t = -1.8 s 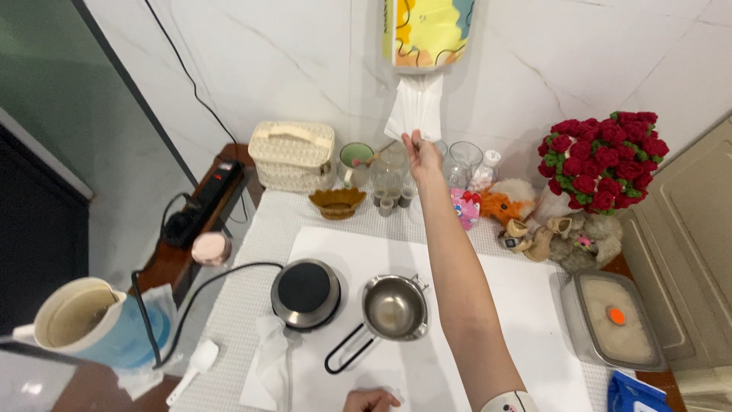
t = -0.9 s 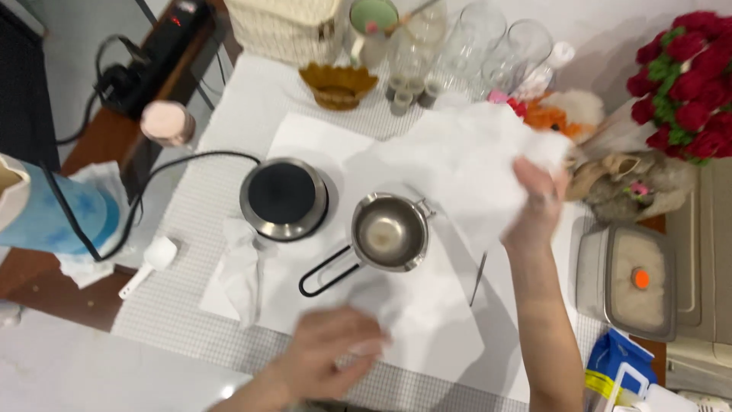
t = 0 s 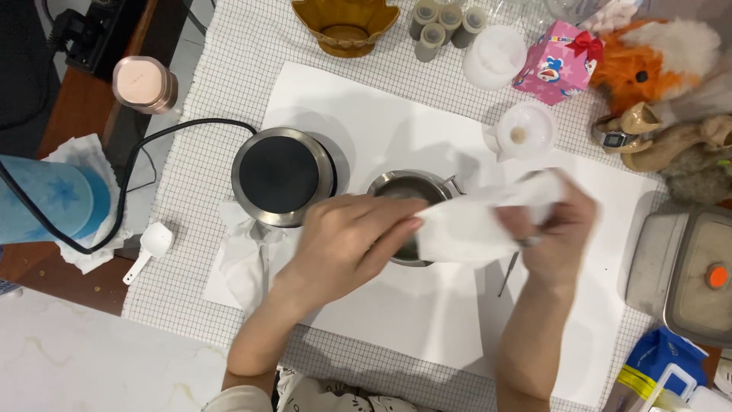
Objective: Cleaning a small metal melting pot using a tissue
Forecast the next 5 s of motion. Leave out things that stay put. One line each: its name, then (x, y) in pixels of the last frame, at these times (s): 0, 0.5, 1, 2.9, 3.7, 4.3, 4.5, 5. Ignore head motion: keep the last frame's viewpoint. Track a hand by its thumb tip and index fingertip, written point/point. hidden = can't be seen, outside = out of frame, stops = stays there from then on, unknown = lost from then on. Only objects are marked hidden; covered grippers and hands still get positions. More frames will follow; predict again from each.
small steel melting pot with black handle: (408, 206) (408, 213) (308, 188) (287, 180) (274, 161) (292, 175) (301, 177) (290, 180)
white tissue: (475, 225) (598, 197) (607, 172) (416, 171) (418, 199) (399, 212) (392, 197) (304, 172)
left hand: (419, 219)/(425, 205) (360, 292)/(366, 275) (283, 301)/(294, 275) (211, 287)/(239, 258) (225, 257)/(291, 239) (263, 265)/(300, 251) (269, 265)/(304, 252) (276, 262)/(302, 245)
right hand: (500, 207)/(520, 206) (659, 205)/(682, 194) (660, 185)/(676, 185) (419, 148)/(444, 139) (423, 199)/(426, 192) (418, 210)/(408, 203) (405, 207)/(408, 185) (328, 195)/(318, 203)

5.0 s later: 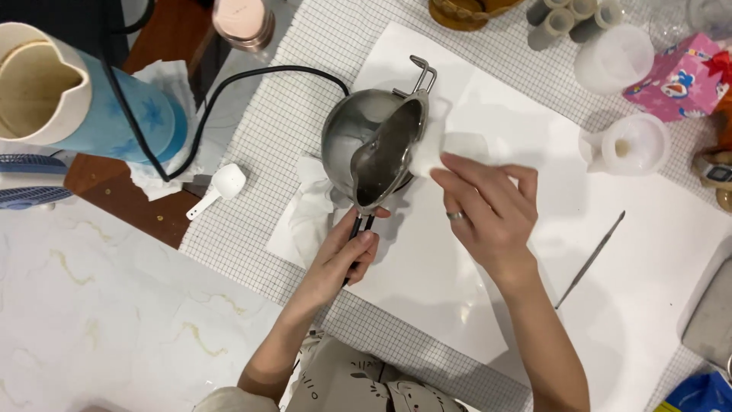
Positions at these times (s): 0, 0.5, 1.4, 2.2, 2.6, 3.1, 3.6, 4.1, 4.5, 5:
small steel melting pot with black handle: (375, 149) (381, 145) (368, 143) (368, 137) (366, 138) (366, 138) (364, 138) (356, 138) (356, 142) (363, 156)
white tissue: (428, 143) (427, 139) (426, 131) (408, 132) (390, 140) (374, 162) (389, 153) (452, 115) (411, 161) (416, 180)
left hand: (367, 229)/(388, 217) (373, 232)/(390, 225) (356, 217)/(382, 215) (360, 206)/(365, 246) (355, 209)/(357, 240) (347, 204)/(359, 246) (331, 202)/(365, 231) (313, 204)/(362, 220) (322, 211)/(369, 224) (335, 223)/(380, 230)
right hand: (449, 172)/(434, 178) (405, 153)/(407, 163) (444, 152)/(417, 145) (430, 151)/(413, 141) (415, 124)/(416, 145) (390, 156)/(392, 174) (409, 139)/(406, 155) (451, 136)/(456, 132) (414, 155)/(427, 169) (415, 169)/(412, 182)

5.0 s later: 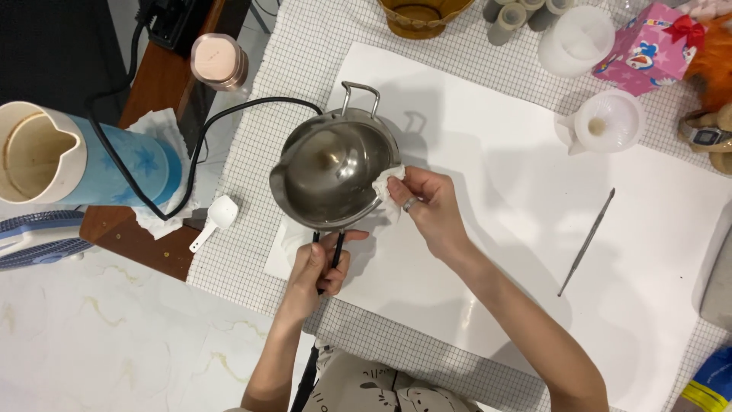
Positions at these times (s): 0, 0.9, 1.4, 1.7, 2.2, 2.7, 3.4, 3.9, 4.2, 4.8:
small steel melting pot with black handle: (335, 172) (331, 172) (341, 165) (345, 153) (349, 151) (348, 152) (352, 149) (346, 158) (367, 158) (359, 156)
white tissue: (388, 188) (424, 139) (432, 153) (382, 153) (365, 170) (368, 178) (344, 212) (406, 173) (396, 179) (374, 191)
left hand: (315, 238)/(363, 239) (314, 251)/(360, 245) (315, 231)/(353, 241) (316, 230)/(341, 232) (320, 222)/(323, 232) (321, 225)/(326, 234) (324, 219)/(330, 234) (313, 223)/(323, 240) (338, 224)/(328, 232) (340, 214)/(329, 241)
right hand: (385, 177)/(384, 189) (441, 150)/(439, 155) (444, 159)/(442, 159) (392, 156)/(392, 164) (375, 162)/(367, 172) (374, 172)/(366, 180) (345, 200)/(344, 197) (412, 172)/(407, 168) (404, 175)/(399, 175) (380, 180)/(376, 181)

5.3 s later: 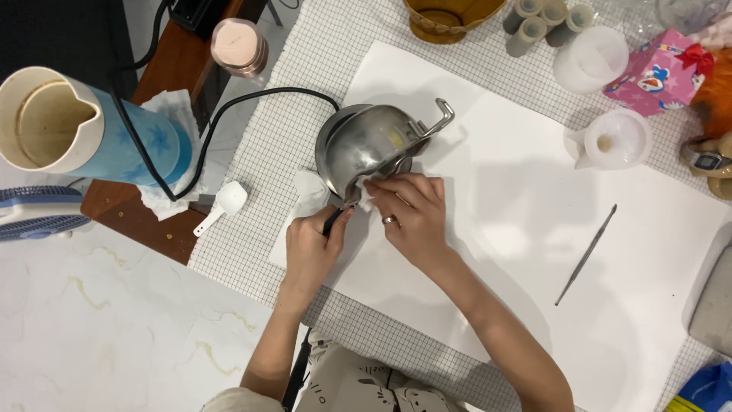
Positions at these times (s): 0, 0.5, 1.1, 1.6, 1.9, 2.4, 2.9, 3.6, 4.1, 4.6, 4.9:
white tissue: (366, 196) (390, 184) (367, 203) (359, 199) (380, 184) (360, 203) hidden hidden hidden (358, 183) (376, 190)
right hand: (376, 194)/(367, 192) (406, 180)/(393, 178) (383, 201)/(372, 198) (374, 211)/(368, 212) (403, 195)/(386, 174) (374, 250)/(360, 184) (421, 193)/(398, 159) (416, 203)/(396, 163) (423, 211)/(395, 168) (381, 230)/(363, 173) (387, 196)/(374, 190)

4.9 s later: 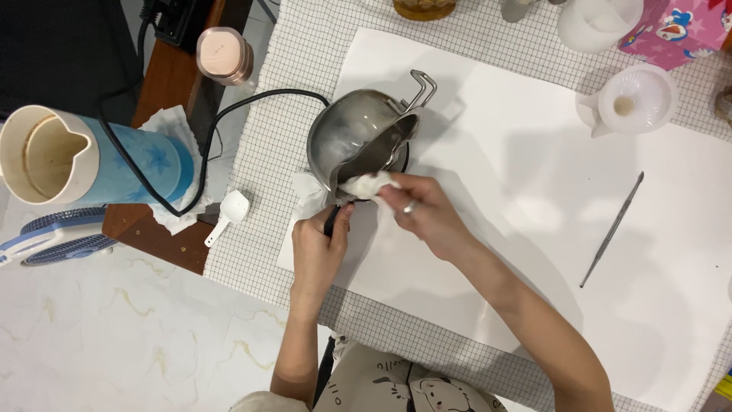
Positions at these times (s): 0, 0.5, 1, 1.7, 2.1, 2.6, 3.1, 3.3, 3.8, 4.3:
small steel melting pot with black handle: (361, 141) (358, 142) (358, 144) (364, 147) (360, 146) (366, 145) (387, 165) (427, 203) (478, 228) (502, 230)
white tissue: (368, 184) (394, 159) hidden hidden (354, 187) (353, 205) (495, 209) (648, 226) (657, 277) (621, 259)
left hand: (350, 197)/(345, 231) (349, 201)/(346, 232) (357, 203)/(349, 235) (360, 197)/(353, 228) (357, 194)/(353, 229) (361, 205)/(353, 232) (362, 227)/(356, 243) (354, 231)/(351, 233) (389, 226)/(361, 228) (407, 231)/(373, 233)
right hand: (380, 189)/(367, 185) (399, 170)/(378, 151) (354, 222)/(352, 185) (375, 202)/(378, 160) (369, 198)/(349, 183) (356, 194)/(349, 195) (511, 203)/(511, 195) (661, 231)/(683, 195) (685, 282)/(712, 259) (630, 268)/(679, 278)

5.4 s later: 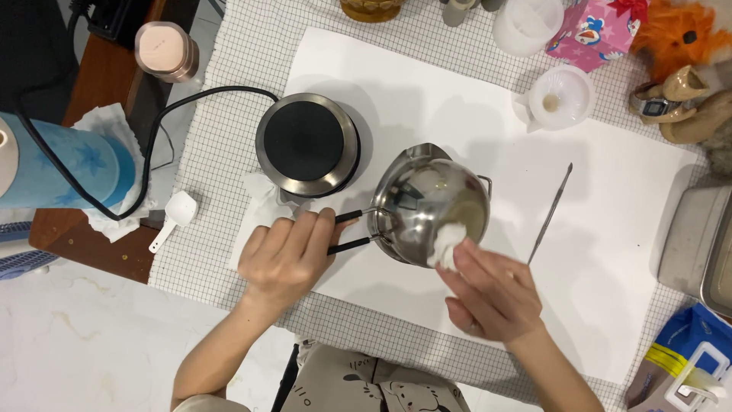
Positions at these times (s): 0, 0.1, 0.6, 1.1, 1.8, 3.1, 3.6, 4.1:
small steel melting pot with black handle: (431, 208) (433, 208) (423, 198) (427, 207) (421, 180) (386, 215) (283, 124) (280, 125)
white tissue: (447, 245) (467, 211) (424, 215) (484, 179) (406, 215) (474, 258) (477, 251) (421, 196)
left hand: (312, 211)/(320, 222) (314, 212)/(323, 221) (319, 203)/(324, 211) (346, 199)/(323, 208) (332, 195)/(315, 203) (313, 236)/(308, 241) (280, 215)/(293, 236) (276, 219)/(297, 217)
right hand: (450, 297)/(447, 269) (461, 288)/(461, 240) (422, 267)/(422, 244) (526, 234)/(491, 207) (416, 270)/(410, 234) (515, 276)/(509, 258) (508, 255)/(500, 251) (428, 204)/(428, 195)

